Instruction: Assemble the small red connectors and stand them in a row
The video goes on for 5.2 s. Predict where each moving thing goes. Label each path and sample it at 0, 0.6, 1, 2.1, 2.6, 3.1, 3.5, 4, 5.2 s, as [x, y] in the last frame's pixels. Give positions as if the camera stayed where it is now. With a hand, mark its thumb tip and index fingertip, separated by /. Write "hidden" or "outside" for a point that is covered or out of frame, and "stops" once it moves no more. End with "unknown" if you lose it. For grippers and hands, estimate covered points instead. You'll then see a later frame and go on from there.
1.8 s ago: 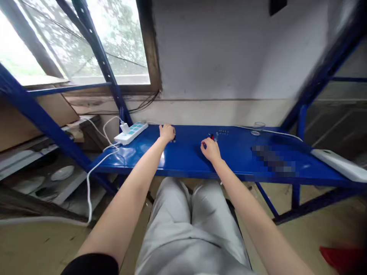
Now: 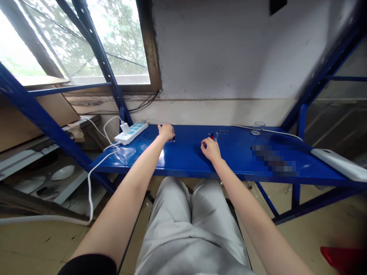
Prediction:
red connector sleeve: [212, 137] [212, 137] [212, 137] hidden [200, 140] [196, 140] stops
left hand: [174, 135]/[173, 135] [175, 134]/[174, 134] [186, 126]/[188, 123] [211, 140]/[213, 138] [198, 141]/[199, 139] [193, 142]/[194, 140] stops
right hand: [203, 144]/[201, 145] [204, 144]/[202, 144] [219, 141]/[217, 141] [217, 146]/[215, 142] [213, 145]/[212, 142] [211, 144]/[213, 140] [212, 144]/[214, 141] [204, 142]/[202, 142] [208, 138]/[207, 140]

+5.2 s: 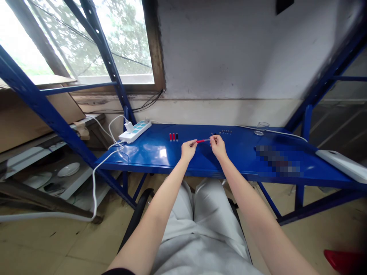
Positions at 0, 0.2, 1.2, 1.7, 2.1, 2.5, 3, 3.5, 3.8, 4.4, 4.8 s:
red connector sleeve: [201, 141] [202, 142] [204, 142] [190, 133] [181, 136] stops
left hand: [197, 143]/[198, 140] [199, 143]/[199, 140] [206, 143]/[206, 142] [190, 130]/[190, 131] [181, 133]/[181, 135] [180, 133]/[180, 135] [180, 133]/[181, 134] [180, 134]/[181, 135] [180, 133]/[180, 134] [183, 129]/[184, 127] [206, 138]/[208, 131]
right hand: [212, 138]/[210, 139] [210, 138]/[210, 140] [210, 140]/[208, 139] [210, 140]/[207, 139] [209, 141]/[207, 140] [208, 141]/[207, 140] [208, 141]/[207, 140] [208, 141]/[207, 140] [209, 141]/[207, 139] [226, 138]/[223, 138] [230, 139]/[227, 138]

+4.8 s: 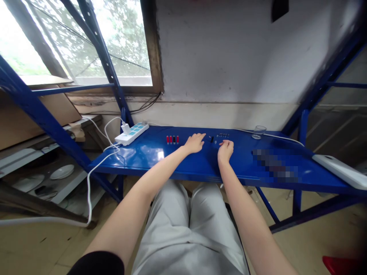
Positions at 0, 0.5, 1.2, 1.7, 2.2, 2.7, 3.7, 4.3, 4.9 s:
black connector sleeve: [212, 140] hidden hidden [197, 144] [195, 144] [195, 144] [194, 144] [199, 146] [199, 146]
small translucent insert: [218, 137] [218, 137] [218, 137] [218, 137] [215, 136] [203, 144] [201, 143] [202, 146] hidden
left hand: [203, 142]/[205, 134] [212, 145]/[212, 135] [208, 142]/[209, 141] [196, 145]/[194, 145] [194, 146]/[192, 146] [193, 146]/[192, 146] [191, 145]/[190, 145] [196, 147]/[195, 146] [198, 147]/[196, 147]
right hand: [228, 143]/[224, 142] [227, 143]/[223, 142] [219, 145]/[218, 142] [210, 147]/[212, 143] [211, 145]/[211, 142] [208, 141]/[210, 143] [205, 142]/[208, 144] stops

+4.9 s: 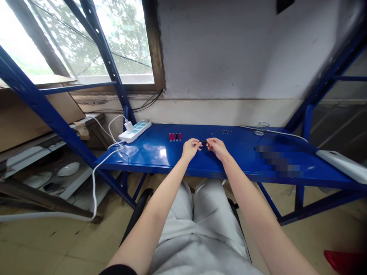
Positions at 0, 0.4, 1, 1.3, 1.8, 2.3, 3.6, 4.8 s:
black connector sleeve: [202, 142] [201, 139] [186, 135] stops
left hand: [201, 143]/[199, 143] [200, 139]/[201, 137] [184, 131]/[186, 133] [182, 133]/[185, 134] [181, 133]/[184, 134] [183, 134]/[185, 134] [187, 141]/[188, 144] [187, 141]/[188, 145]

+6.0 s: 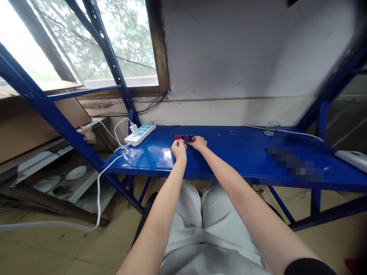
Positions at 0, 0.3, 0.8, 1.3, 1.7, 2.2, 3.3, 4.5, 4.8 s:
black connector sleeve: [190, 138] [192, 140] [201, 143] [204, 142] [204, 144] [204, 144] [203, 144] stops
left hand: [180, 140]/[184, 142] [185, 138]/[185, 137] [198, 143]/[197, 140] [201, 144]/[198, 143] [202, 146]/[199, 144] [202, 147]/[199, 144] [199, 142]/[198, 148] [196, 139]/[197, 147] [195, 139]/[196, 145]
right hand: [188, 143]/[191, 142] [192, 143]/[193, 143] [206, 144]/[205, 145] [209, 139]/[209, 147] [209, 139]/[213, 150] [209, 139]/[212, 149] [207, 139]/[208, 148] [206, 140]/[207, 147] unknown

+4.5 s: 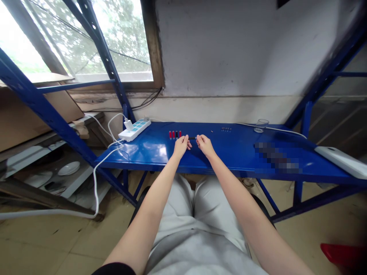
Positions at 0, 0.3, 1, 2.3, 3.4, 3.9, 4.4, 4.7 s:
black connector sleeve: [192, 138] [192, 137] hidden hidden [198, 135] [212, 131] stops
small translucent insert: hidden hidden [193, 137] [190, 137] [202, 132] [214, 129] stops

